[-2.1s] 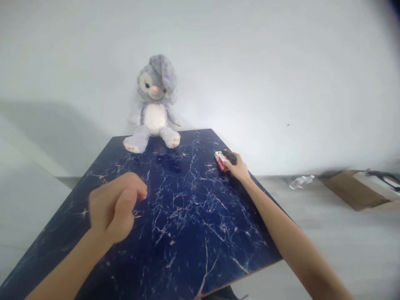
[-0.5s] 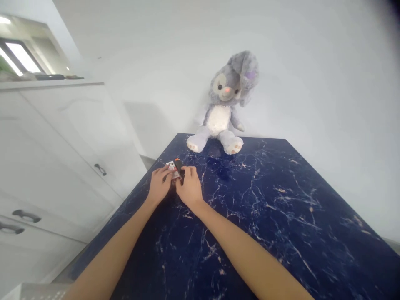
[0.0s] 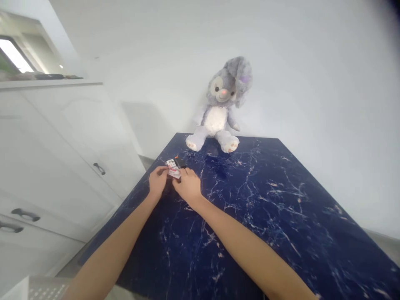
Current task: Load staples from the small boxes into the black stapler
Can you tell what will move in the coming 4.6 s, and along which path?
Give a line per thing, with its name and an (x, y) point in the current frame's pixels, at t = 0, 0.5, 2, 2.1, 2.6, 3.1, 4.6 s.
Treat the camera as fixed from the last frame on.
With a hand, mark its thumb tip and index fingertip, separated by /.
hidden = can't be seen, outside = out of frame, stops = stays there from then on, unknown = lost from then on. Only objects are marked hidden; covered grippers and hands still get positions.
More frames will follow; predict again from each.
black stapler: (181, 163) (181, 163) (184, 164) (184, 166) (189, 162) (187, 162) (192, 163)
left hand: (167, 170)/(170, 168) (170, 175)/(175, 171) (171, 169)/(172, 164) (172, 169)/(173, 164) (179, 165)/(183, 161) (176, 166)/(178, 158) (200, 148)/(197, 159)
right hand: (178, 178)/(179, 174) (177, 177)/(180, 175) (186, 171)/(183, 161) (187, 172)/(184, 162) (197, 166)/(194, 156) (195, 168)/(195, 164) (207, 169)/(208, 170)

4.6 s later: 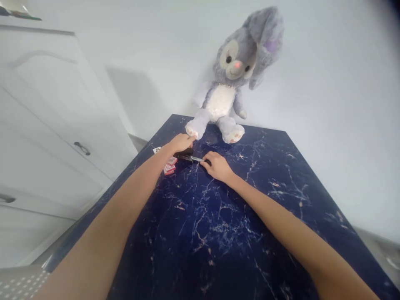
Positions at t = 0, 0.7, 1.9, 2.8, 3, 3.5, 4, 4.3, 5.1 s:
red and white staple box: (171, 162) hidden (187, 175) (193, 178) (191, 179) (189, 174) (186, 181) (191, 177) (199, 187)
left hand: (196, 138)/(192, 149) (176, 159)/(178, 150) (182, 185)/(190, 165) (187, 178)/(189, 172) (185, 177)/(183, 170) (179, 172)/(178, 167) (179, 173)/(179, 166) (181, 172)/(181, 171) (197, 196)/(199, 178)
right hand: (203, 162)/(204, 163) (195, 164)/(195, 161) (207, 177)/(208, 171) (202, 180)/(202, 172) (202, 182)/(202, 173) (212, 173)/(216, 167) (201, 185)/(199, 184) (209, 177)/(207, 177) (203, 182)/(200, 179)

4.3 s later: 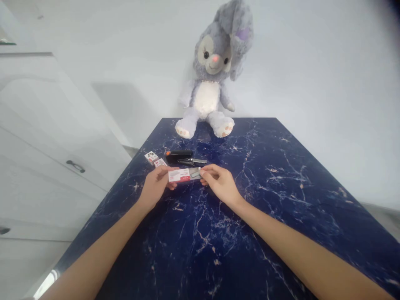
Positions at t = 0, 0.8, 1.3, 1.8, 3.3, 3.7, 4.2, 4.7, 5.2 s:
black stapler: (182, 157) (182, 157) (182, 157) (180, 157) (180, 158) (184, 161) (188, 165) (186, 161) (186, 161)
white box with black picture: (151, 157) (151, 157) (151, 157) (151, 157) (151, 158) (161, 161) (174, 167) stops
red and white staple box: (183, 175) (189, 183) (166, 181) (166, 181) (166, 181) (170, 178) (172, 185) (169, 185) (172, 175)
red and white staple box: (160, 163) (160, 163) (160, 163) (160, 163) (160, 163) (160, 172) (166, 179) (163, 179) (156, 172)
red and white staple box: hidden (163, 174) hidden hidden (148, 180) (163, 180) (166, 186) (163, 184) (156, 193)
left hand: (174, 171)/(174, 171) (192, 193)/(193, 175) (165, 165)/(165, 154) (166, 164)/(168, 148) (145, 167)/(148, 162) (162, 174)/(162, 161) (175, 188)/(176, 175) (171, 186)/(173, 172) (162, 172)/(162, 166)
right hand: (202, 172)/(201, 173) (198, 179)/(194, 176) (204, 176)/(208, 158) (193, 177)/(200, 152) (190, 167)/(190, 160) (190, 171)/(190, 154) (187, 175)/(190, 176) (177, 188)/(180, 180) (182, 185)/(179, 185)

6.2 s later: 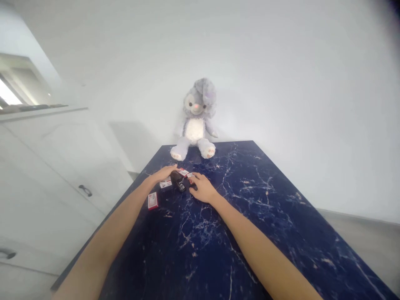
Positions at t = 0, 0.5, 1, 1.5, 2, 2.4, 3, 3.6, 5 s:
black stapler: (178, 180) (178, 180) (180, 197) (190, 200) (190, 199) (187, 193) (187, 193) (195, 196) (190, 195)
white box with black picture: (166, 183) (166, 183) (162, 209) (182, 218) (183, 220) (189, 214) (211, 207) (225, 197) (225, 197)
red and white staple box: (189, 175) (188, 176) (192, 195) (194, 193) (201, 191) (201, 191) (201, 191) (201, 191) (183, 221)
red and white staple box: (182, 171) (184, 171) (179, 189) (183, 191) (187, 190) stops
red and white staple box: (152, 200) (152, 200) (159, 205) (166, 211) (175, 218) (171, 210) (182, 207) (192, 214) (192, 214)
left hand: (178, 165)/(181, 170) (179, 173)/(183, 171) (165, 187)/(171, 182) (180, 198)/(179, 189) (186, 206)/(189, 195) (166, 217)/(177, 203) (181, 217)/(176, 210) (183, 206)/(186, 197) (182, 218)/(182, 194)
right hand: (192, 188)/(189, 181) (187, 194)/(187, 190) (191, 208)/(197, 208) (205, 200)/(195, 195) (185, 231)/(178, 226) (193, 226)/(189, 223) (206, 221)/(208, 223) (204, 223)/(206, 214) (186, 240)/(183, 209)

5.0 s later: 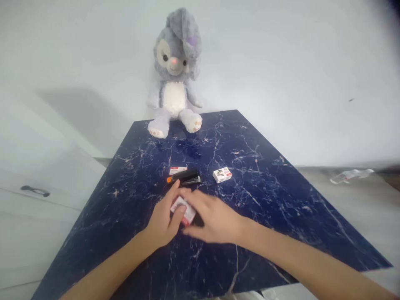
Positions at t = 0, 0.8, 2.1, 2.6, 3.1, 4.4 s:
red and white staple box: (183, 209) (192, 196) (184, 190) stops
left hand: (180, 204)/(177, 179) (180, 201)/(179, 186) (176, 189)/(171, 198) (178, 191)/(173, 198) (177, 191)/(173, 196) (171, 189)/(170, 194)
right hand: (188, 226)/(181, 196) (199, 204)/(195, 192) (206, 190)/(200, 187) (205, 190)/(200, 186) (203, 192)/(201, 190) (200, 202)/(195, 196)

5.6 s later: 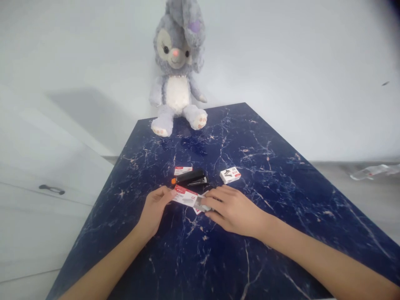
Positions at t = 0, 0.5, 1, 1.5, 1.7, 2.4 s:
red and white staple box: (187, 197) (185, 194) (193, 199) (196, 215) (195, 218) (200, 204)
left hand: (175, 191)/(167, 204) (174, 189)/(172, 201) (184, 196)/(185, 192) (194, 214)/(201, 208) (190, 212)/(198, 210) (189, 210)/(196, 195)
right hand: (208, 213)/(202, 205) (212, 200)/(205, 200) (214, 196)/(208, 193) (211, 200)/(204, 201) (212, 212)/(200, 208) (233, 179)/(229, 176)

